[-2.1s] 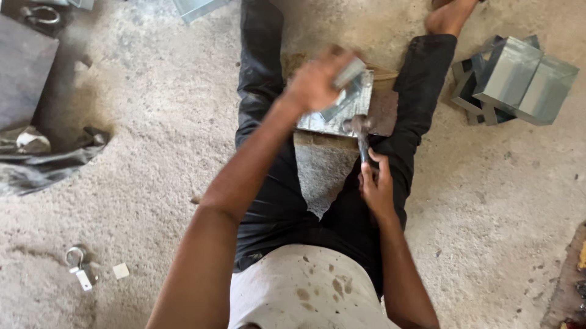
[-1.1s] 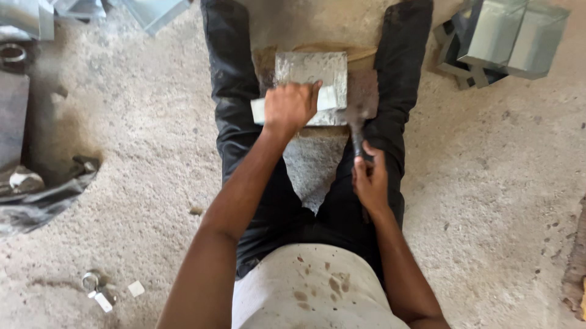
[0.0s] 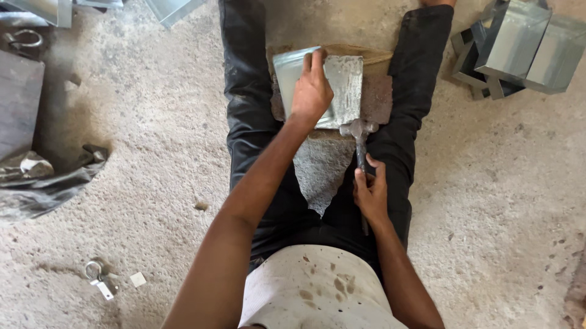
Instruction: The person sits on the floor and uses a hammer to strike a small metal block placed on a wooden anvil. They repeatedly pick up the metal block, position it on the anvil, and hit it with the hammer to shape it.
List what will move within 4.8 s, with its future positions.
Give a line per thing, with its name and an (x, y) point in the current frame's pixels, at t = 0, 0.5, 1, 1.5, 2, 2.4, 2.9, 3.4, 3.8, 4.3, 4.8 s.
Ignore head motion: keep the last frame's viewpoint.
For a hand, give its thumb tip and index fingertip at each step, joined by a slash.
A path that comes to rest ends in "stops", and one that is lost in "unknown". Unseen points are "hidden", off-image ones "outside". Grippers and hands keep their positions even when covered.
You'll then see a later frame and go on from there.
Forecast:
ball-peen hammer: (361, 154) (374, 141) (363, 139) (405, 123) (361, 147) (299, 131) (395, 121) (373, 131) (371, 133) (376, 110) (355, 124)
shallow galvanized metal tray: (300, 84) (309, 115) (307, 118) (313, 113) (345, 95) (349, 97) (319, 106) (313, 110) (310, 108) (310, 111) (306, 100)
left hand: (317, 85)/(327, 59) (324, 95)/(343, 81) (321, 96)/(341, 80) (328, 106)/(328, 104) (320, 115)/(318, 89) (323, 114)/(318, 89) (293, 116)/(297, 96) (286, 111)/(286, 84) (292, 99)/(279, 68) (286, 118)/(281, 82) (283, 89)/(278, 82)
right hand: (357, 171)/(364, 158) (367, 164)/(375, 150) (362, 149)/(369, 138) (391, 155)/(406, 135) (377, 176)/(389, 150) (333, 151)/(335, 125) (407, 151)/(427, 132) (375, 148)/(381, 130) (360, 149)/(373, 135) (367, 141)/(378, 127) (351, 140)/(367, 128)

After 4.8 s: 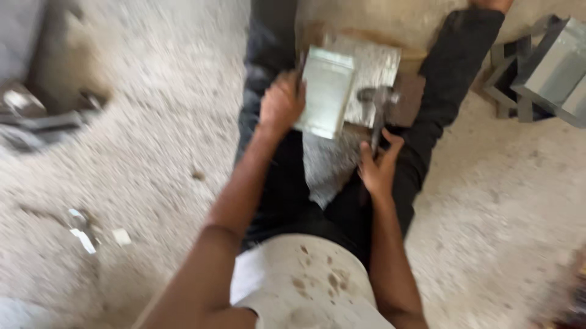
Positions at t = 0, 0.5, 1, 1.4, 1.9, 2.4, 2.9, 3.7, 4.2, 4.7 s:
ball-peen hammer: (377, 126) (370, 115) (379, 119) (372, 158) (379, 137) (379, 137) (379, 137) (379, 137) (369, 122) (386, 107)
shallow galvanized metal tray: (324, 93) (320, 85) (319, 87) outside hidden hidden hidden hidden hidden hidden
shallow galvanized metal tray: (552, 62) (552, 62) (552, 62) (552, 62) (552, 62) (487, 128) (444, 182) (331, 158) (317, 101) (319, 101)
left hand: (302, 78)/(298, 70) (283, 77)/(285, 82) (297, 105)/(286, 84) (268, 65)/(259, 45) (308, 131)/(317, 122) (311, 137)/(320, 138) (328, 147)/(335, 146) (314, 151)/(303, 130) (320, 76)/(337, 56) (330, 81)/(353, 67)
right hand: (364, 141)/(382, 131) (359, 131)/(374, 117) (373, 129)/(379, 117) (360, 148)/(367, 136) (483, 98)/(533, 88) (469, 149)/(472, 155) (453, 183)/(456, 185) (325, 205)/(325, 202) (362, 142)/(357, 134) (368, 151)/(384, 127)

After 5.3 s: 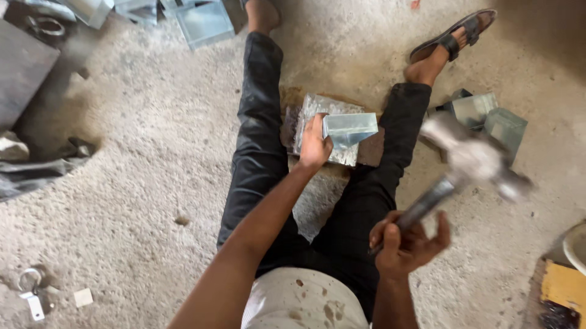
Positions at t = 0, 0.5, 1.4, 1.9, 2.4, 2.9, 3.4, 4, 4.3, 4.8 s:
ball-peen hammer: (440, 192) (352, 166) (374, 170) (407, 171) (380, 147) (382, 158) (363, 146) (357, 142) (374, 152) (430, 153)
shallow galvanized metal tray: (350, 129) (351, 128) (349, 128) (312, 138) (315, 141) (315, 138) (347, 131) (349, 129) (340, 131) (331, 134)
left hand: (323, 139)/(327, 117) (325, 136)/(325, 117) (325, 135)/(323, 117) (329, 129)/(332, 120) (328, 130)/(328, 125) (325, 131)/(327, 122) (325, 142)/(322, 122) (326, 142)/(321, 121) (317, 139)/(313, 118) (309, 138)/(314, 121)
right hand: (391, 222)/(437, 210) (354, 195)/(368, 179) (360, 193)/(375, 177) (391, 202)/(410, 190) (377, 164)/(387, 147) (375, 177)/(385, 157) (355, 177)/(367, 160) (352, 174)/(359, 155) (371, 180)/(381, 162) (414, 183)/(440, 169)

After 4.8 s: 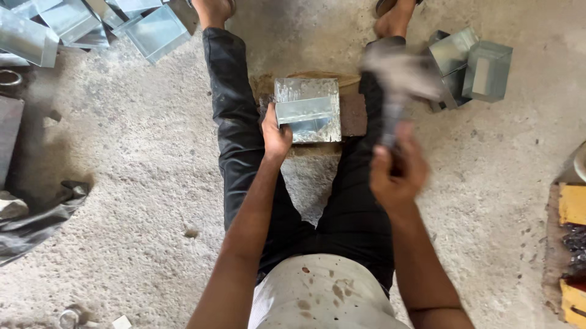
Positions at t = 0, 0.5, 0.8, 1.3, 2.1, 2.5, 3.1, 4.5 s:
ball-peen hammer: (392, 114) (346, 148) (335, 146) (335, 146) (334, 146) (335, 148) (337, 147) (344, 154)
shallow galvanized metal tray: (304, 113) (300, 115) (286, 111) (282, 116) (290, 116) (289, 115) (289, 113) (296, 118)
left hand: (283, 123)/(284, 105) (281, 120)/(281, 106) (267, 114)/(261, 87) (263, 110)/(258, 87) (275, 142)/(266, 131) (247, 113)/(238, 108) (262, 138)/(264, 131) (278, 108)/(288, 85)
right hand: (382, 149)/(401, 130) (345, 163)/(351, 142) (334, 164)/(340, 146) (333, 164)/(340, 146) (333, 168)/(339, 148) (332, 168)/(340, 149) (335, 165)/(343, 146) (338, 162)/(347, 150)

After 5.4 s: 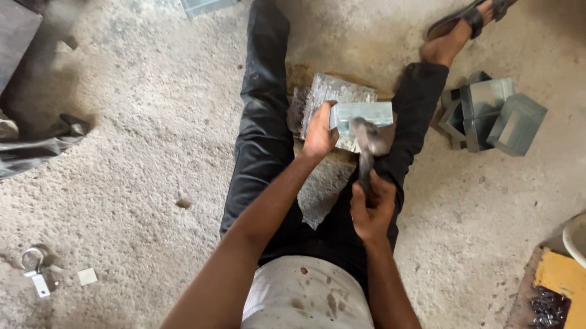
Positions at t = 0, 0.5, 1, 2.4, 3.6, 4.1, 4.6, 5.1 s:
ball-peen hammer: (365, 164) (549, 213) (435, 137) (392, 147) (407, 144) (418, 158) (390, 155) (405, 171)
shallow galvanized metal tray: (362, 118) (329, 119) (327, 122) (348, 117) (332, 122) (318, 119) (321, 120) (325, 119)
left hand: (332, 125)/(336, 100) (342, 110)/(345, 105) (340, 114)/(343, 112) (330, 128)/(329, 102) (313, 124)/(318, 106) (306, 114)/(315, 103) stops
right hand: (357, 189)/(373, 176) (466, 207)/(488, 206) (417, 161)/(432, 152) (388, 163)/(399, 138) (407, 166)/(422, 142) (411, 174)/(423, 152) (388, 186)/(403, 158) (402, 201)/(416, 174)

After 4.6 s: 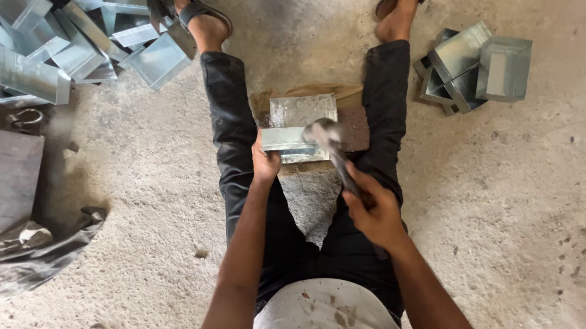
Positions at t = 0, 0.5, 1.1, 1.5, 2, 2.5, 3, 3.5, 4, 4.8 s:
ball-peen hammer: (341, 166) (358, 179) (356, 186) (351, 184) (367, 171) (354, 176) (430, 198) (377, 172) (373, 180) (349, 162)
shallow galvanized metal tray: (291, 143) (294, 140) (288, 157) (290, 157) (297, 156) (299, 153) (299, 138) (303, 132) (303, 144) (291, 126)
left hand: (274, 142)/(277, 130) (273, 145)/(279, 130) (251, 156)/(225, 146) (263, 167)/(247, 160) (277, 161)/(275, 130) (276, 151)/(271, 130) (278, 153)/(277, 138) (279, 152)/(279, 138) (278, 147)/(274, 123) (311, 150)/(297, 142)
right hand: (350, 197)/(354, 166) (363, 211)/(368, 180) (355, 200)/(360, 180) (349, 197)/(355, 177) (365, 198)/(370, 179) (350, 194)/(356, 178) (401, 227)/(425, 218) (372, 212)/(384, 191) (371, 208)/(381, 187) (349, 183)/(358, 169)

